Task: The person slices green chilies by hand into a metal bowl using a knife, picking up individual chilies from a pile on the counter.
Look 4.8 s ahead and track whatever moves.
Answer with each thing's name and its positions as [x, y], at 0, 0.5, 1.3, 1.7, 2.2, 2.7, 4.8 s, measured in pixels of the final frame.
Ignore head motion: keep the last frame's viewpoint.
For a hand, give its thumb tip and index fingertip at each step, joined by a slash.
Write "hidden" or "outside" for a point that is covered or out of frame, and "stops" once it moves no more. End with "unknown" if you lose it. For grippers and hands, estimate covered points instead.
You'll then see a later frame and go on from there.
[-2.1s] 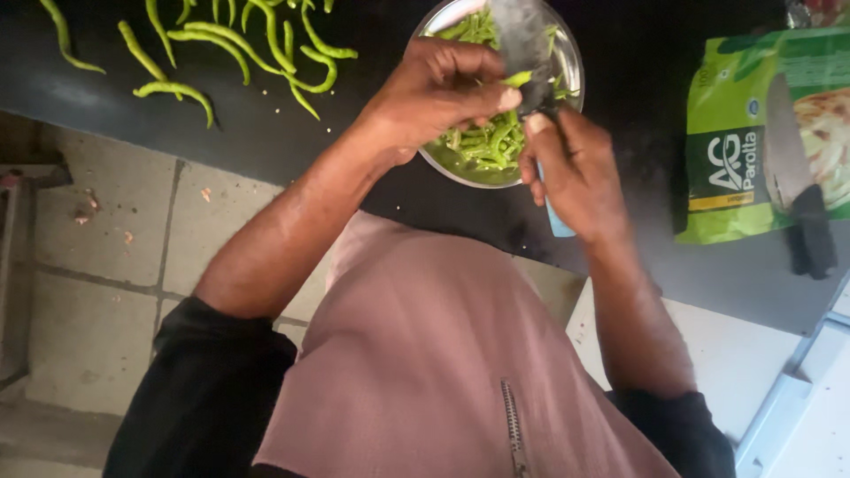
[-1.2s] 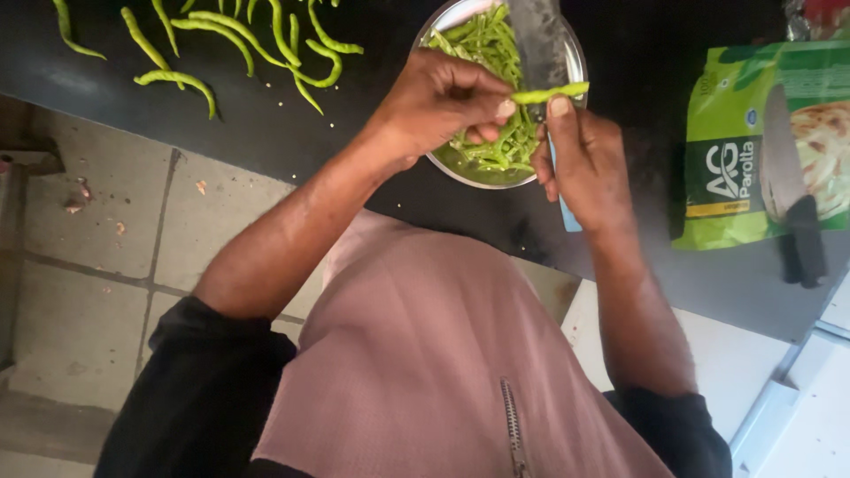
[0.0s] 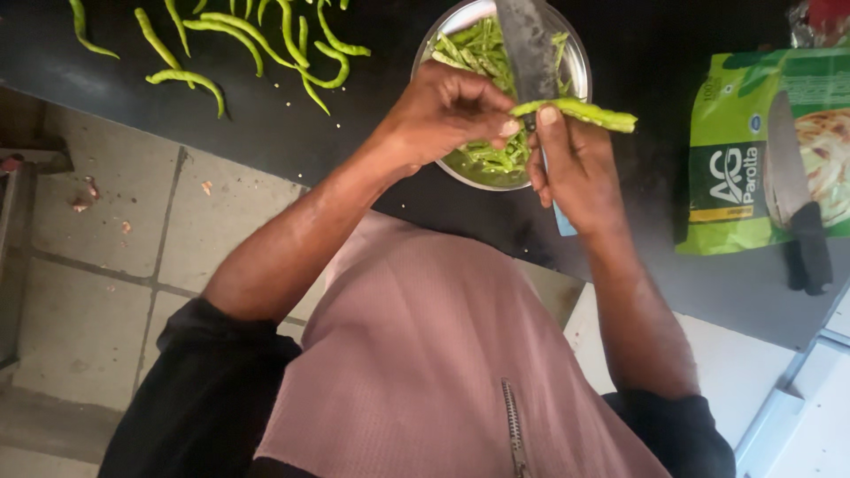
blue-handled knife: [537, 85] [526, 90] [547, 93] [594, 92] [536, 59] [511, 75] [605, 114]
green chili: [568, 108] [540, 110] [525, 108] [484, 65] [517, 90] [530, 97] hidden
left hand: [510, 122]/[509, 120] [502, 103]/[506, 102] [511, 110]/[522, 103] [478, 73]/[484, 64] [496, 115]/[497, 116] [499, 126]/[495, 118] [439, 22]/[441, 27]
right hand: [542, 112]/[527, 144] [543, 113]/[516, 158] [622, 101]/[534, 185] [653, 120]/[568, 195] [529, 86]/[523, 127] [510, 111]/[501, 138] [592, 183]/[593, 188]

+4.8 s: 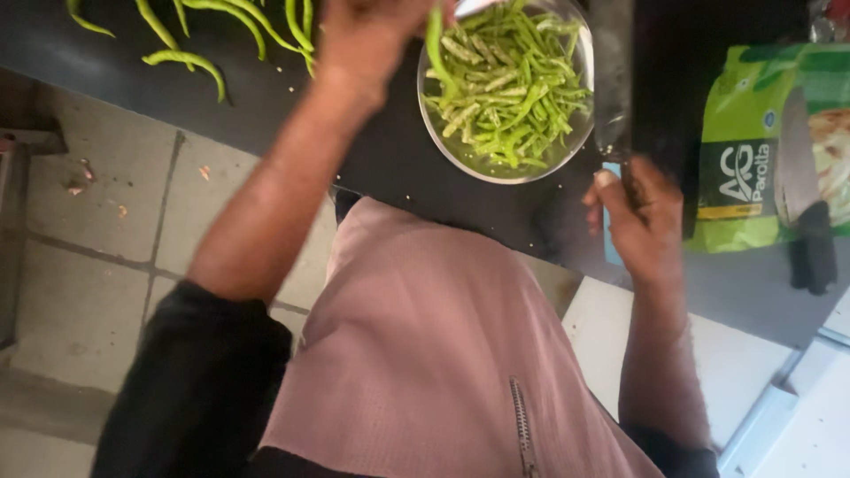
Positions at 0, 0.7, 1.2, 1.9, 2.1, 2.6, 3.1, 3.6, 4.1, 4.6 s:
blue-handled knife: [612, 106] [584, 97] [589, 73] [556, 73] [567, 66] [558, 65] [550, 78] [549, 88] [562, 60] [537, 64]
green chili: [436, 46] [541, 54] [549, 91] [574, 101] [577, 98] [582, 98] [546, 102] [539, 110] [547, 78] [561, 106]
left hand: [448, 4]/[449, 10] [531, 59]/[544, 49] [533, 104]/[540, 87] [536, 101]/[539, 104] [531, 107]/[534, 100] [527, 102]/[530, 99] [518, 95]/[541, 57] [522, 120]/[536, 111] [510, 93]/[513, 99] [533, 121]/[531, 112]
right hand: [596, 176]/[596, 181] [575, 144]/[560, 162] [583, 105]/[560, 140] [563, 107]/[548, 142] [570, 102]/[553, 142] [565, 102]/[551, 138] [621, 78]/[536, 155] [630, 87]/[537, 175] [557, 108]/[545, 133] [540, 100]/[520, 139]

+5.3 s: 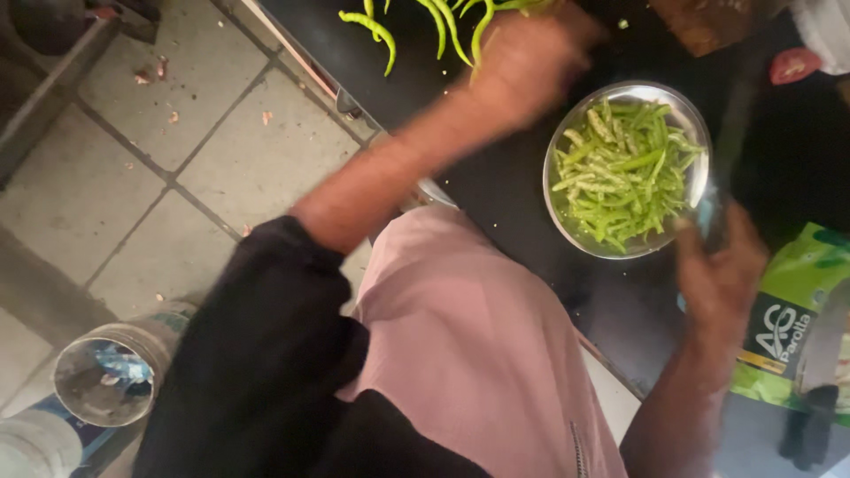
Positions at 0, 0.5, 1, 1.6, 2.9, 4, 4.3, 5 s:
blue-handled knife: [728, 146] [754, 158] [751, 162] [716, 186] [714, 172] [685, 167] [677, 163] [668, 161]
long green chili: [449, 21] [449, 21] [592, 72] [702, 134] [679, 186] [694, 201] [703, 203] [694, 201]
right hand: [679, 224]/[702, 195] [702, 224]/[717, 207] [697, 216]/[705, 202] [698, 225]/[673, 233] [704, 203]/[663, 236] [681, 200]/[649, 223] [681, 200]/[649, 210] [664, 194]/[633, 212]

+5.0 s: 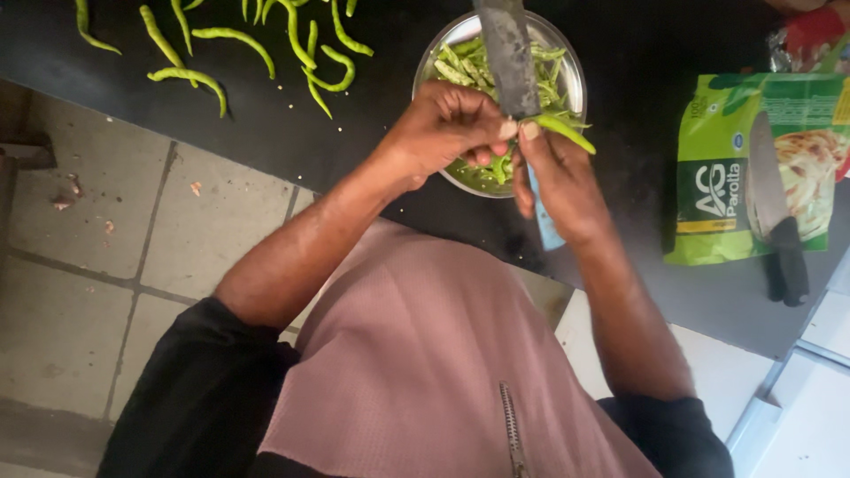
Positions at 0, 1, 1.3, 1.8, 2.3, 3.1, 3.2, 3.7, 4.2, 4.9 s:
blue-handled knife: [518, 96] [528, 105] [524, 108] [536, 108] [534, 110] [522, 91] [518, 93] [522, 95] [547, 60] [578, 47]
long green chili: [552, 126] [537, 135] [527, 137] [536, 144] [536, 146] [527, 116] [528, 121] hidden hidden hidden
left hand: [511, 124]/[506, 135] [504, 144]/[519, 136] [507, 148]/[514, 139] [503, 137]/[522, 138] [502, 157]/[512, 150] [492, 126]/[494, 126] [491, 133]/[494, 130] [504, 132]/[511, 121] [504, 111]/[524, 86] [164, 82]/[158, 69]
right hand: [526, 130]/[513, 157] [604, 106]/[515, 197] [600, 110]/[513, 200] [606, 110]/[520, 201] [605, 110]/[521, 202] [515, 136]/[515, 157] [512, 130]/[514, 157] [528, 125]/[523, 182] [552, 130]/[566, 111] [579, 141]/[581, 116]

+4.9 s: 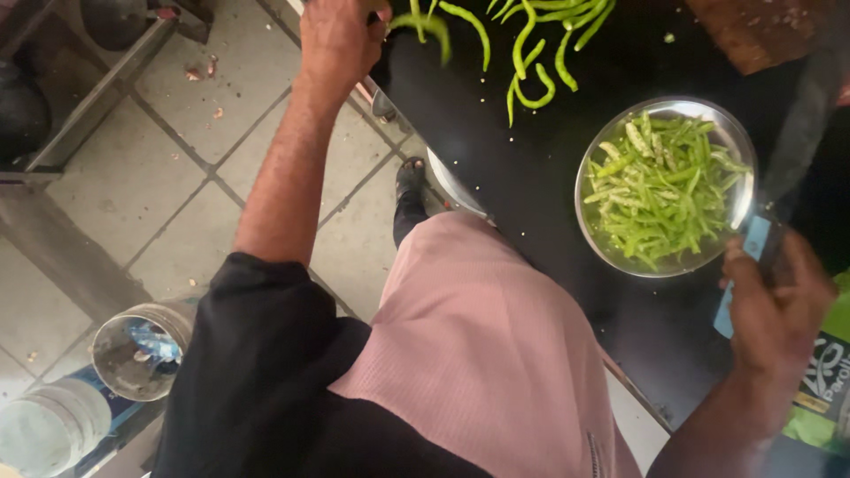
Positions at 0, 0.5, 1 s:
blue-handled knife: [785, 170] [786, 169] [727, 191]
curved green chili: [425, 24] [581, 68] [731, 148]
left hand: [376, 23]/[381, 10] [573, 28]/[581, 34] [701, 136]/[716, 134]
right hand: [735, 252]/[749, 231] [725, 245]/[739, 221] [704, 237]/[685, 242]

